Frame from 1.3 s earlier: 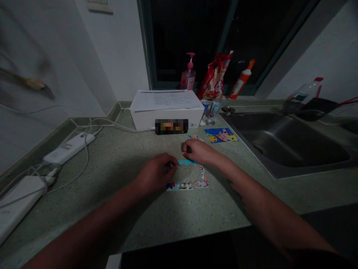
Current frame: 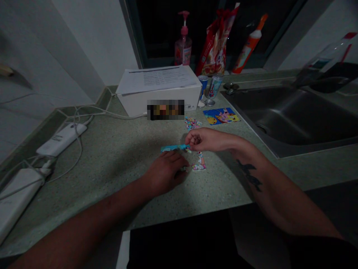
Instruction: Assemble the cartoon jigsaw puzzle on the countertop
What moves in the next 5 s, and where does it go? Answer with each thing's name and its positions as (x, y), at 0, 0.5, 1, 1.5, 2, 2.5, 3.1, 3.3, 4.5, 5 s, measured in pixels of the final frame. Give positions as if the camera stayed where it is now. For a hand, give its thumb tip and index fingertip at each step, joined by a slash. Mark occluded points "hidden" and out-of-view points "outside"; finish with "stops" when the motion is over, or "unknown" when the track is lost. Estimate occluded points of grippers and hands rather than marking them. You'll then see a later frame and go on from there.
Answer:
small white patterned jigsaw piece: (189, 150) (181, 157) (179, 155) (186, 160) (191, 168) (187, 170) (188, 170) (189, 170) stops
left hand: (186, 172)/(188, 169) (180, 158)/(180, 158) (176, 153)/(173, 154) (179, 156)/(178, 156) (178, 162)/(180, 163) (180, 168)/(183, 167) (184, 172)/(187, 171) (184, 172)/(187, 170) (161, 149)/(166, 147) (164, 152)/(169, 151)
right hand: (192, 150)/(186, 148) (185, 158)/(181, 154) (181, 157)/(179, 151) (190, 163)/(187, 157) (197, 170)/(193, 166) (193, 171)/(190, 166) (194, 171)/(190, 166) (195, 171)/(191, 165) (205, 158)/(198, 148) (204, 159)/(197, 149)

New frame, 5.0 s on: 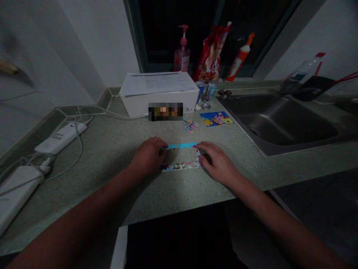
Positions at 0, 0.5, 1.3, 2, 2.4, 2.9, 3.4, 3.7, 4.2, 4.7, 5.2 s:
pile of loose colorful jigsaw pieces: (191, 126) (191, 126) (189, 125) (188, 125) (189, 124) (188, 124) (185, 125) (183, 126) (181, 127) (180, 128) (179, 129)
left hand: (164, 150)/(169, 150) (157, 149)/(165, 148) (154, 136)/(158, 135) (157, 138)/(161, 137) stops
right hand: (201, 157)/(195, 148) (203, 155)/(196, 147) (194, 123)/(192, 124) (197, 124)/(194, 122) (197, 126)/(193, 123) (185, 129)/(186, 121) (183, 132)/(179, 125) (183, 132)/(178, 126) (181, 133)/(177, 128) (187, 130)/(179, 128) (186, 132)/(177, 130)

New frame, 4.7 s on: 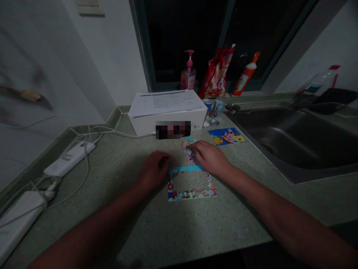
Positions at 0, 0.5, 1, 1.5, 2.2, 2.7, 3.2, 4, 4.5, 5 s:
left hand: (166, 161)/(170, 159) (166, 160)/(170, 159) (170, 163)/(174, 162) (179, 172)/(185, 165) (175, 168)/(179, 164) (179, 173)/(186, 164) (176, 169)/(180, 164) (182, 175)/(184, 161) (178, 170)/(179, 161) (178, 171)/(180, 162)
right hand: (196, 151)/(188, 148) (195, 153)/(185, 150) (195, 159)/(183, 157) (194, 160)/(181, 157) (196, 157)/(181, 152) (196, 158)/(181, 155) (198, 160)/(183, 158) (192, 158)/(179, 155) (191, 156)/(182, 153) (194, 160)/(185, 164)

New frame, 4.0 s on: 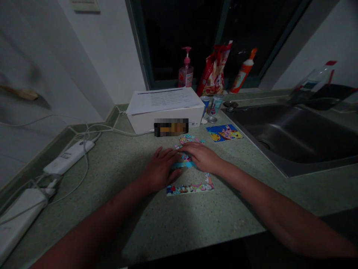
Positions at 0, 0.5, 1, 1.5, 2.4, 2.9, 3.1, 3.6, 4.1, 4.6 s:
left hand: (180, 171)/(182, 158) (176, 166)/(177, 157) (177, 166)/(178, 158) (181, 173)/(186, 162) (179, 171)/(184, 163) (174, 164)/(177, 161) (174, 163)/(176, 161) (173, 162)/(175, 161) stops
right hand: (190, 154)/(177, 152) (189, 152)/(180, 149) (192, 156)/(183, 160) (196, 154)/(187, 159) (197, 153)/(188, 156) (198, 152)/(195, 155) (197, 153)/(196, 155) (193, 156)/(191, 155) stops

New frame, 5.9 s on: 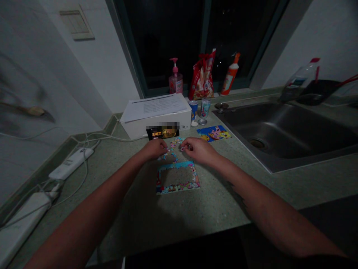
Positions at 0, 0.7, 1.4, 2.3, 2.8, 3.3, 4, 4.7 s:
small multicolored jigsaw piece: (182, 148) (192, 147) (193, 147) hidden hidden hidden hidden hidden
left hand: (166, 151)/(166, 150) (165, 148)/(165, 147) (175, 146)/(175, 143) (178, 157)/(181, 156) (180, 150)/(181, 144) (181, 154)/(182, 145) (178, 150)/(177, 146) (178, 143)/(179, 144)
right hand: (186, 149)/(182, 149) (197, 151)/(194, 154) (196, 149)/(195, 152) (195, 143)/(194, 145) (191, 146)/(189, 147) stops

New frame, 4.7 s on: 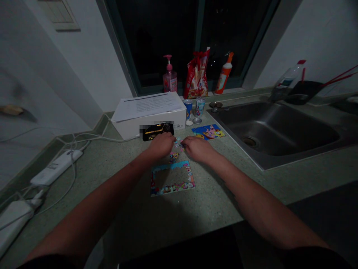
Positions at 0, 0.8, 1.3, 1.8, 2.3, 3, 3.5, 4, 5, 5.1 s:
small blue jigsaw piece: hidden (175, 139) (166, 148) (163, 158) (163, 157) (163, 158) (164, 159) (164, 160) (185, 167) (185, 168)
left hand: (172, 143)/(174, 144) (170, 142)/(172, 142) (167, 152)/(164, 149) (164, 161)/(162, 158) (164, 161)/(162, 156) (162, 160)/(160, 157) (162, 160)/(162, 157) (161, 157)/(161, 156) (149, 148)/(150, 146) (149, 148)/(150, 147)
right hand: (187, 146)/(183, 145) (186, 145)/(182, 145) (171, 153)/(169, 148) (167, 161)/(163, 157) (167, 160)/(164, 156) (167, 163)/(160, 156) (167, 164)/(161, 157) (168, 163)/(162, 157) (188, 170)/(183, 163) (188, 171)/(183, 165)

